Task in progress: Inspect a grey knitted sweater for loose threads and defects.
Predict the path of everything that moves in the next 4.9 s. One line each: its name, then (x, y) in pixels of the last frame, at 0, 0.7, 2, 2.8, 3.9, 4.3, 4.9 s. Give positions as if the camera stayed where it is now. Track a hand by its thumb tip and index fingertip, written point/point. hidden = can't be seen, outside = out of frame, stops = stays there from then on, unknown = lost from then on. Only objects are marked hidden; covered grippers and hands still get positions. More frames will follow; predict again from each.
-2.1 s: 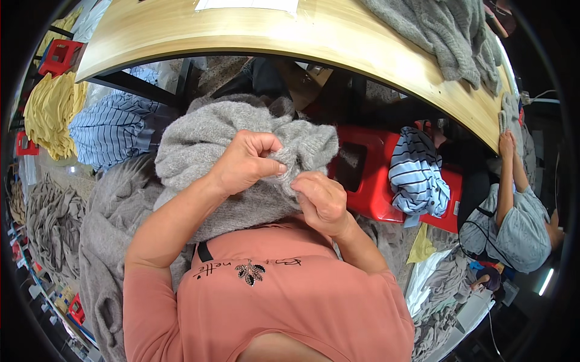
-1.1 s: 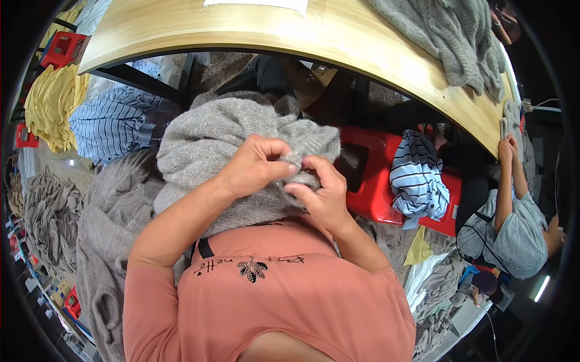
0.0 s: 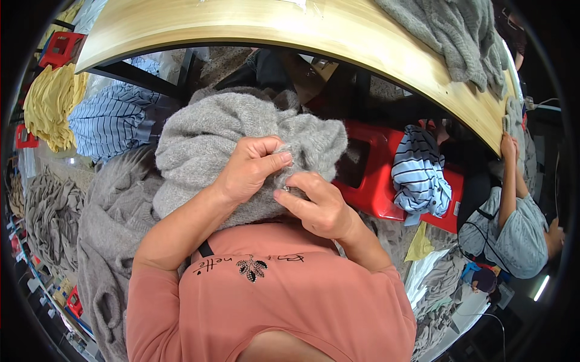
left hand: (290, 155)/(286, 166) (285, 155)/(283, 153) (272, 147)/(272, 146) (270, 155)/(275, 153) (277, 172)/(284, 167) (286, 163)/(291, 158) (288, 132)/(285, 128)
right hand: (296, 198)/(287, 190) (298, 157)/(293, 153) (285, 153)/(285, 150) (289, 155)/(285, 152) (303, 178)/(299, 165) (319, 163)/(319, 153) (346, 145)/(345, 137)

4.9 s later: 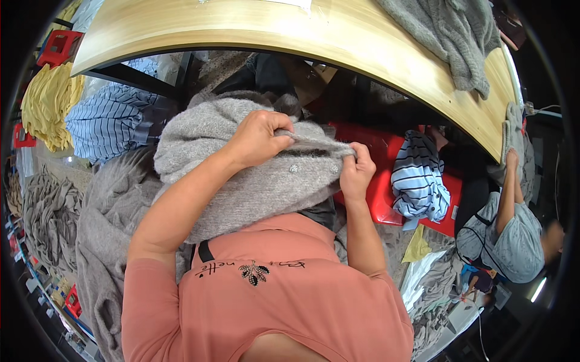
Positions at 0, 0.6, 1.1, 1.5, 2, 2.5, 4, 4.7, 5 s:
left hand: (290, 141)/(287, 137) (289, 163)/(288, 161) (293, 135)/(295, 133) (286, 130)/(285, 130) (293, 152)/(292, 152) (293, 148)/(292, 151) (290, 168)/(293, 165) (285, 167)/(288, 164) (284, 170)/(288, 172)
right hand: (347, 153)/(346, 145) (297, 162)/(297, 159) (300, 178)/(302, 167) (300, 174)/(298, 172) (308, 176)/(311, 174) (305, 181)/(308, 170) (306, 172)/(301, 164) (302, 172)/(295, 166) (304, 169)/(299, 161)

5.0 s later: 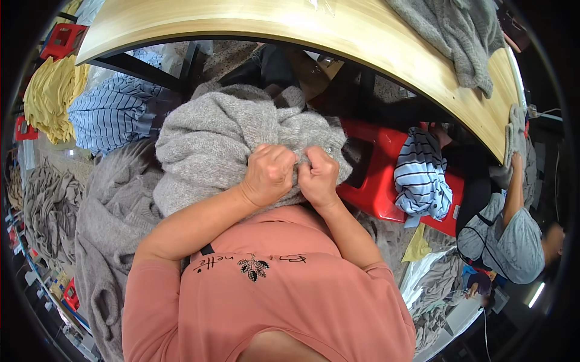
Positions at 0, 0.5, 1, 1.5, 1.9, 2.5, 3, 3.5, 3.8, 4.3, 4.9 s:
grey knitted sweater: (246, 155) (254, 156) (243, 157) (243, 159) (243, 160) (285, 155) (278, 152) (259, 158) (251, 159) stops
left hand: (287, 159)/(291, 161) (302, 125)/(296, 122) (287, 150)/(286, 147) (289, 160)/(286, 158) (297, 161)/(294, 162) (261, 143)/(268, 134) (263, 115)/(267, 111) (278, 142)/(279, 137) (277, 152)/(281, 152) (274, 153)/(270, 152) (279, 161)/(279, 163)
right hand: (307, 160)/(302, 152) (357, 170)/(354, 160) (307, 155)/(303, 142) (294, 154)/(293, 154) (297, 152)/(295, 154) (270, 149)/(271, 145) (271, 166)/(272, 162) (286, 174)/(283, 169) (291, 146)/(295, 144) (283, 187)/(280, 174) (285, 176)/(284, 173)

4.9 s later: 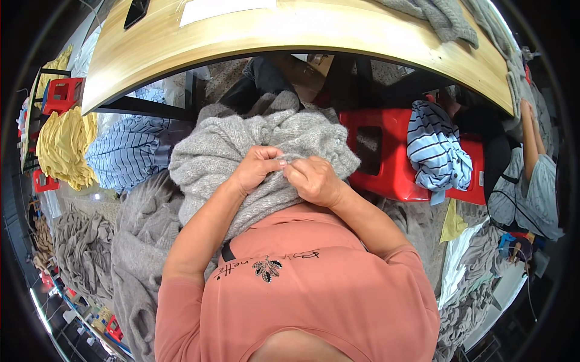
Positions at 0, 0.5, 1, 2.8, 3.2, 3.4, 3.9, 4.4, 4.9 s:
left hand: (285, 163)/(286, 165) (281, 163)/(282, 158) (281, 158)/(281, 155) (275, 174)/(273, 176) (275, 181)/(276, 178) (273, 181)/(275, 176) (271, 174)/(274, 170) (271, 171)/(272, 168) (265, 158)/(267, 156)
right hand: (293, 175)/(292, 173) (294, 166)/(289, 164) (294, 166)/(288, 155) (291, 188)/(282, 182) (285, 189)/(280, 182) (284, 181)/(278, 178) (289, 174)/(284, 166) (290, 174)/(287, 171) (283, 158)/(286, 159)

